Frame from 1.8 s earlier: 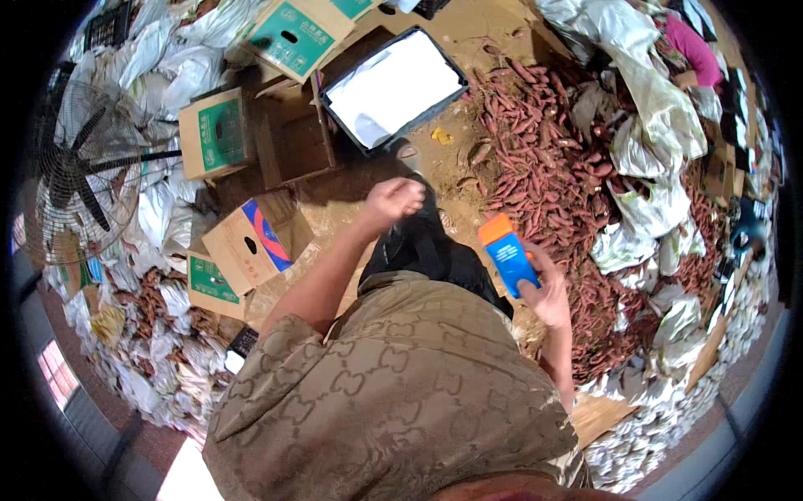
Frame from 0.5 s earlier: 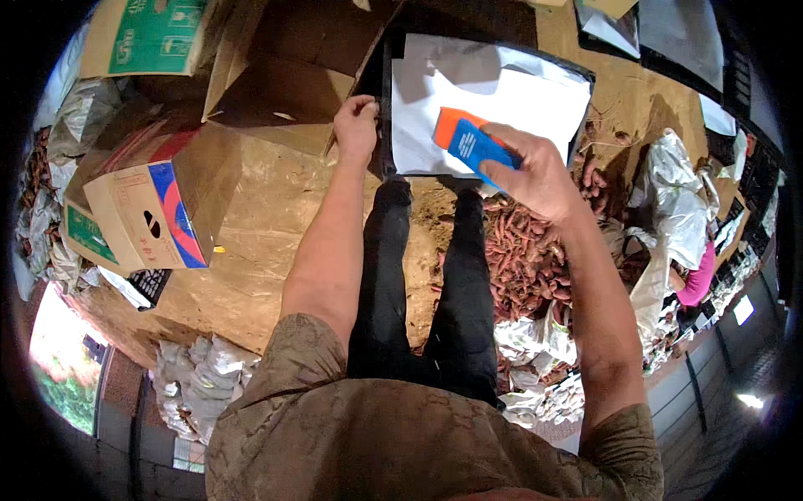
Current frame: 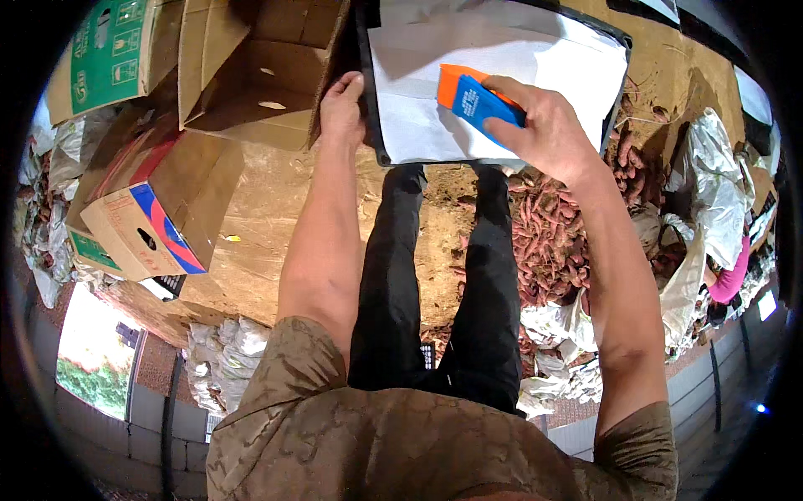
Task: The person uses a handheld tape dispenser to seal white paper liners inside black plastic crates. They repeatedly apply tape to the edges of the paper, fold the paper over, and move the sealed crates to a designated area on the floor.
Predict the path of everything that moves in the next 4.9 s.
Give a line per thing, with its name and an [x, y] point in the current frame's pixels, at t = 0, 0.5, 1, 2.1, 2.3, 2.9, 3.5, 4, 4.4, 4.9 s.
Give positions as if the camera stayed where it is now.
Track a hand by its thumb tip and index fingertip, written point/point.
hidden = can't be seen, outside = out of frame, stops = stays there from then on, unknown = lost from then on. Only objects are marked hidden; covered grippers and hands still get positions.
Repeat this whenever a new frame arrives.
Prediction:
blue and orange tape dispenser with yellow tape: [479, 106] [547, 114] [627, 112] [642, 158] [623, 190] [560, 217] [553, 70] [556, 72] [525, 235] [476, 188]
left hand: [361, 77]/[363, 72] [351, 66]/[339, 66] [341, 67]/[335, 71] [352, 78]/[350, 93] [414, 86]/[399, 76] [532, 156]/[537, 167] outside outside outside outside
right hand: [495, 124]/[490, 90] [564, 141]/[551, 100] [633, 122]/[629, 103] [645, 164]/[649, 143] [633, 223]/[640, 177] [574, 259]/[587, 212] [554, 93]/[562, 73] [562, 93]/[569, 71] [528, 256]/[540, 228] [492, 166]/[487, 166]

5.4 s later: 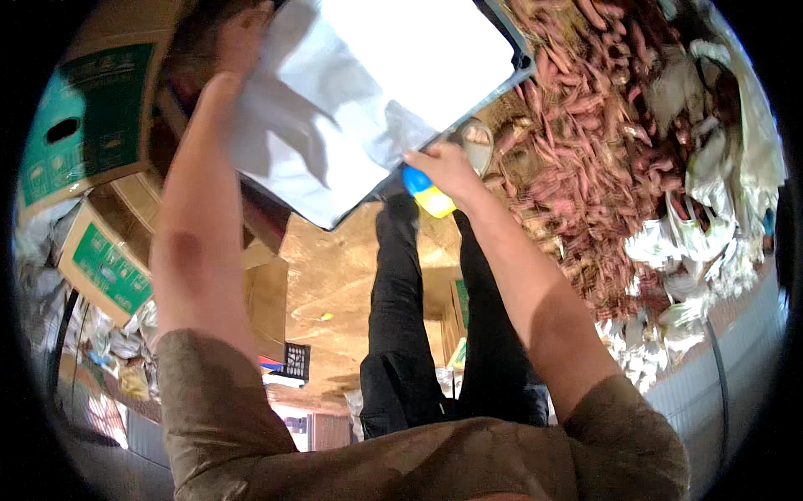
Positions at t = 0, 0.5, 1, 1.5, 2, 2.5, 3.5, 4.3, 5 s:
blue and orange tape dispenser with yellow tape: [424, 189] [534, 177] [442, 256] [425, 250] [585, 380] [495, 392] [485, 311] [490, 307] [490, 307]
left hand: [269, 9]/[267, 15] [348, 145]/[339, 133] [449, 418]/[449, 377] [472, 462]/[466, 451] outside [484, 485]/[485, 473] [449, 410]/[443, 405] [462, 393]/[451, 390] [450, 389]/[441, 391]
right hand: [413, 157]/[425, 165] [535, 195]/[533, 186] [436, 421]/[442, 368] outside/[513, 448] outside [475, 497]/[481, 480] [480, 356]/[480, 351] [366, 386]/[364, 385] [420, 418]/[417, 417]

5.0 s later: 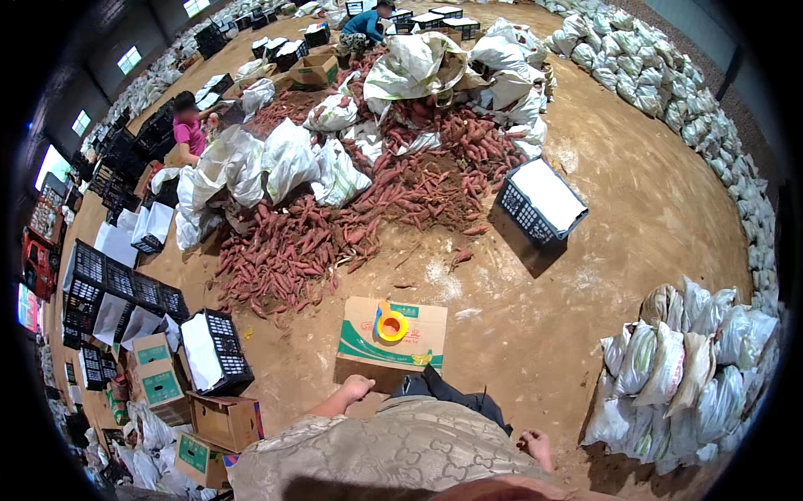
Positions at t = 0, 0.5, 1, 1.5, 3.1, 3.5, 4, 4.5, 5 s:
blue and orange tape dispenser with yellow tape: [390, 326] [390, 326] [390, 326] [382, 322] [567, 215] [607, 164] [592, 231] [537, 265] [534, 253]
left hand: [374, 382]/[370, 392] [404, 372]/[403, 382] [401, 350]/[388, 350] [382, 319]/[370, 332] [587, 200]/[587, 204] [620, 148]/[621, 152] [606, 212]/[604, 214] [549, 252]/[541, 254] [543, 240]/[535, 245]
right hand: [525, 433]/[522, 436] [572, 410]/[570, 414] [588, 384]/[588, 385] [576, 348]/[576, 348] [662, 285]/[662, 288] [671, 270]/[670, 274] [661, 193]/[662, 197] [587, 210]/[582, 209] [578, 216]/[574, 216]

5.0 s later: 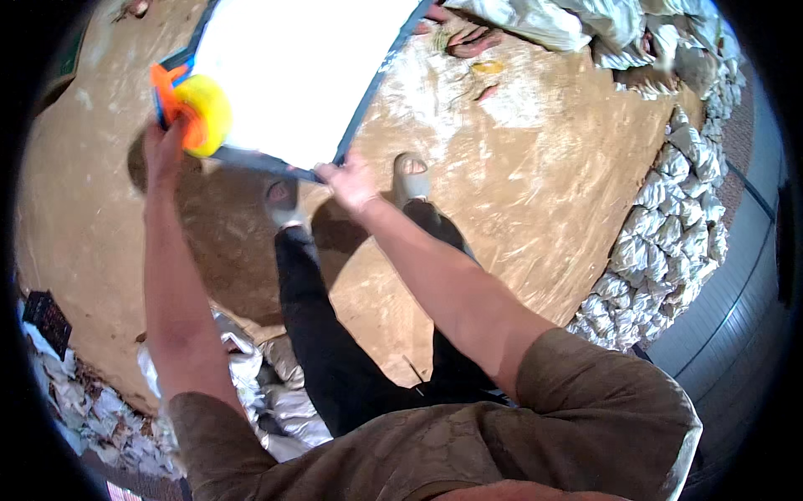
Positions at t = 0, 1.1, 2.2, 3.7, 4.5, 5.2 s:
blue and orange tape dispenser with yellow tape: [191, 110] [427, 249] [569, 214] [641, 154] [655, 132] [665, 114]
black plastic crate with white paper liner: [299, 69] [432, 171] [569, 187] [640, 138] [654, 108] [662, 89]
left hand: [178, 112]/[174, 104] [413, 248]/[396, 250] [568, 211]/[561, 217] [645, 154]/[640, 159] [658, 132]/[654, 135] [667, 113]/[664, 118]
right hand: [318, 165]/[327, 152] [492, 159]/[489, 147] [595, 150]/[592, 141] [652, 115]/[648, 109] [666, 93]/[662, 88] [676, 78]/[672, 73]

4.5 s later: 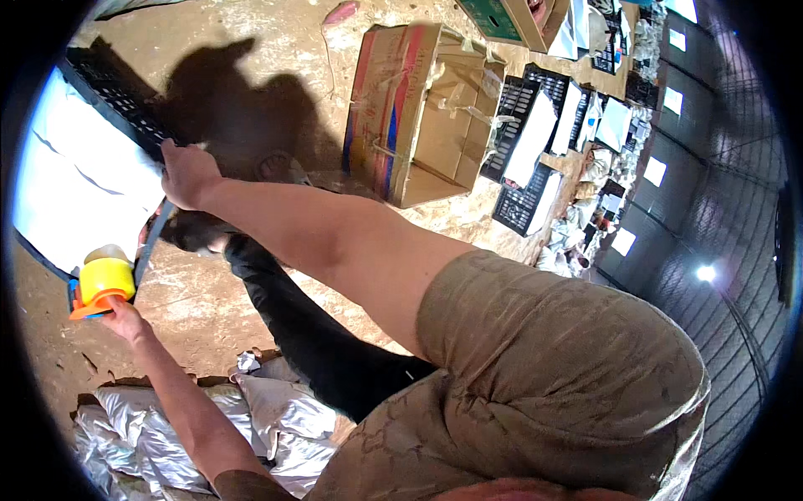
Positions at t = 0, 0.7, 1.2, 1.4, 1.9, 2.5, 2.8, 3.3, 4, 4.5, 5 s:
blue and orange tape dispenser with yellow tape: [102, 287] [280, 315] [384, 313] [413, 320] [444, 314] [479, 284] [491, 266] [510, 251] [542, 324] [565, 342] [610, 318]
black plastic crate with white paper liner: [92, 175] [193, 203] [277, 229] [299, 242] [349, 261] [434, 239] [453, 232] [482, 218] stops
left hand: [107, 296]/[103, 297] [215, 313]/[202, 318] [300, 315]/[285, 321] [328, 314]/[310, 320] [376, 309]/[363, 313] [454, 275]/[443, 278] [475, 261]/[461, 268] [491, 254]/[476, 255] [495, 306]/[490, 300] [495, 330]/[489, 326] [567, 295]/[565, 295]
right hand: [166, 180]/[170, 157] [312, 229]/[308, 209] [378, 241]/[373, 227] [390, 245]/[388, 236] [422, 243]/[419, 226] [485, 218]/[479, 211] [499, 209]/[494, 203] [514, 208]/[512, 199] [540, 280]/[538, 274] [540, 298]/[536, 287] [574, 303]/[574, 291]

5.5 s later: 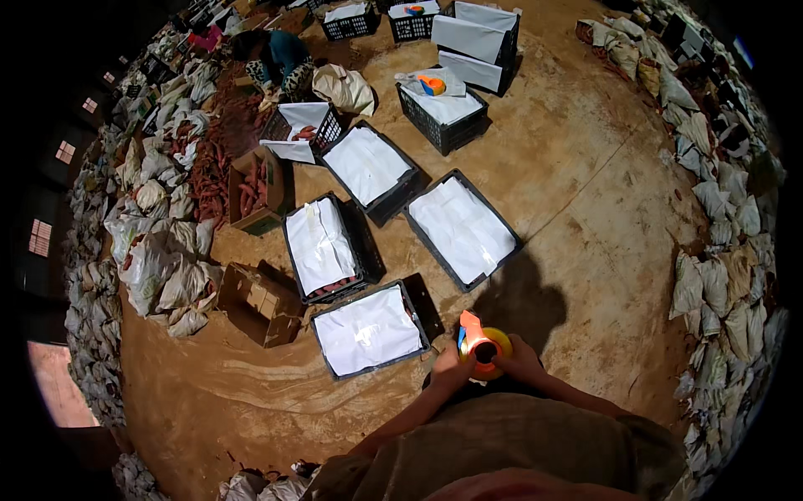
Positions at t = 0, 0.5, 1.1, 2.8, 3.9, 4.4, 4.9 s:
blue and orange tape dispenser with yellow tape: [483, 348] [514, 272] [492, 171] [441, 101] stops
left hand: [476, 352]/[456, 349] [496, 290]/[493, 293] [485, 188]/[481, 198] [594, 303]/[596, 298] outside outside outside
right hand: [494, 358]/[505, 339] [596, 291]/[592, 287] [637, 247]/[636, 248] [591, 148]/[594, 149] outside outside outside

